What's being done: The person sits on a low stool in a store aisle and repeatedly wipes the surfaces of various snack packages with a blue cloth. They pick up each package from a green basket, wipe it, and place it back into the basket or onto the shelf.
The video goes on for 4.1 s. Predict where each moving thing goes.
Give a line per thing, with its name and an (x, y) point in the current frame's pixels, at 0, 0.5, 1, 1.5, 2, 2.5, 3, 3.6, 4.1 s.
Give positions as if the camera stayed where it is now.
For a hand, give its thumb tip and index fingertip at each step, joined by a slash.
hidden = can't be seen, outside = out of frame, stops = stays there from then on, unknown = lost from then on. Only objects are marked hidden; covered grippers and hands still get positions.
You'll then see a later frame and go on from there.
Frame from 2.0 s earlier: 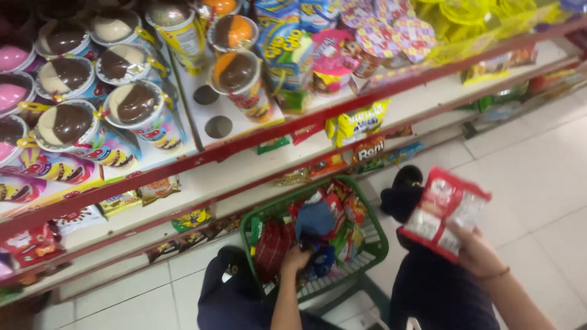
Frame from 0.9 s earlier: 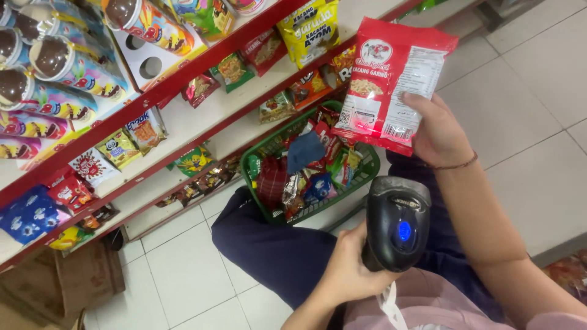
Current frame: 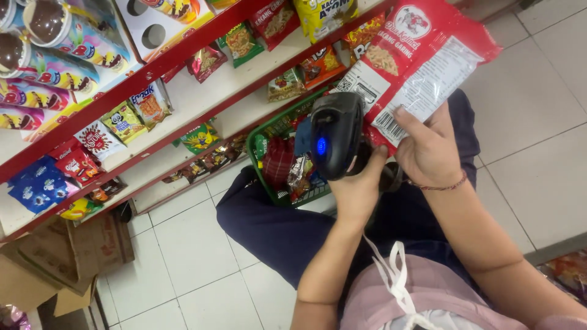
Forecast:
red peanut bag: (422, 72) (408, 60) (387, 59) (421, 88) (387, 97) (281, 92) (253, 36) outside outside
black barcode scanner: (336, 135) (348, 158) (370, 188) (317, 160) (330, 153) (320, 141) (304, 123) stops
left hand: (385, 147)/(375, 143) (379, 170)/(369, 164) (386, 202)/(375, 184) (319, 174)/(309, 164) (323, 149)/(319, 143) (303, 118)/(297, 105) (275, 60)/(258, 51) (271, 4)/(257, 1) (277, 7)/(263, 5)
right hand: (399, 111)/(410, 68) (407, 83)/(400, 45) (397, 77)/(385, 47) (434, 96)/(427, 70) (399, 109)/(397, 88) (313, 129)/(306, 78) (327, 51)/(330, 23) (377, 101)/(377, 89) (372, 109)/(369, 99)

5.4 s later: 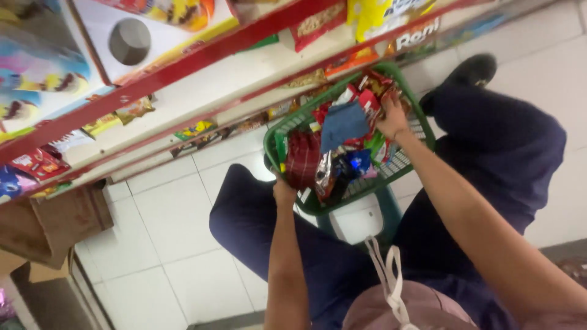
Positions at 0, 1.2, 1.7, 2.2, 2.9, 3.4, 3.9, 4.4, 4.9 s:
red peanut bag: (371, 110) (403, 121) (455, 135) (467, 223) (507, 225) (479, 253) (452, 234) (500, 249) (452, 251)
blue cloth: (344, 126) (365, 128) (340, 154) (432, 219) (429, 316) (433, 253) (477, 274) (423, 307) (423, 307)
left hand: (298, 183)/(273, 168) (362, 130)/(364, 117) (323, 161)/(323, 146) (445, 270)/(441, 224) outside/(445, 325) (440, 273)/(450, 252) (462, 287)/(494, 272) (411, 307)/(424, 293) (433, 296)/(407, 275)
right hand: (376, 121)/(386, 94) (418, 115)/(424, 115) (462, 117)/(440, 121) (456, 219)/(461, 193) (521, 223)/(519, 204) (516, 265)/(474, 227) (487, 248)/(442, 211) outside/(521, 203) (497, 249)/(472, 198)

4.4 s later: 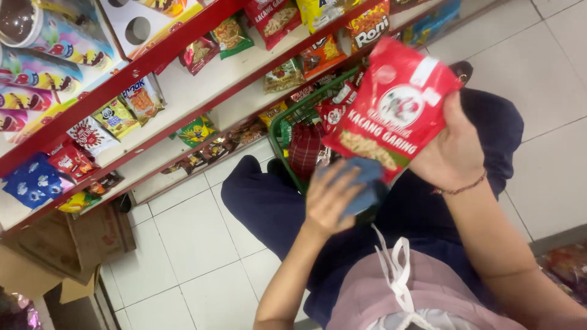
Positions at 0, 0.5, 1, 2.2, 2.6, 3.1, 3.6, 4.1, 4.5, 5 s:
red peanut bag: (393, 110) (365, 128) (393, 118) (388, 131) (422, 119) (465, 112) (434, 121) (372, 123) (388, 106) (398, 117)
blue cloth: (356, 186) (337, 161) (353, 146) (342, 160) (370, 164) (330, 113) stops
dark red plaid cloth: (306, 149) (306, 149) (306, 149) (306, 149) (306, 149) (306, 149) (301, 138) (341, 101) (353, 129) (330, 146)
left hand: (355, 201)/(360, 180) (362, 175)/(335, 155) (361, 169)/(356, 137) (367, 177)/(354, 148) (373, 174)/(385, 155) (337, 125)/(334, 114) (310, 153)/(304, 138) (372, 151)/(357, 109) (373, 166)/(381, 140) (347, 171)/(342, 151)
right hand: (453, 86)/(402, 75) (399, 119)/(383, 95) (404, 118)/(385, 110) (405, 126)/(383, 113) (450, 89)/(413, 93) (500, 96)/(479, 90) (454, 103)/(437, 99) (386, 136)/(367, 127) (423, 109)/(381, 94) (452, 100)/(413, 80)

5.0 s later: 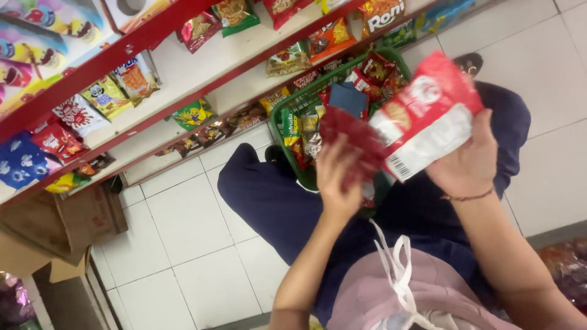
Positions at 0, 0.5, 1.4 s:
red peanut bag: (426, 117) (413, 126) (428, 115)
dark red plaid cloth: (353, 147) (377, 156) (409, 181)
left hand: (365, 171)/(361, 149) (391, 181)/(365, 145) (415, 203)/(419, 173)
right hand: (491, 104)/(447, 78) (427, 124)/(420, 89) (473, 116)/(415, 108)

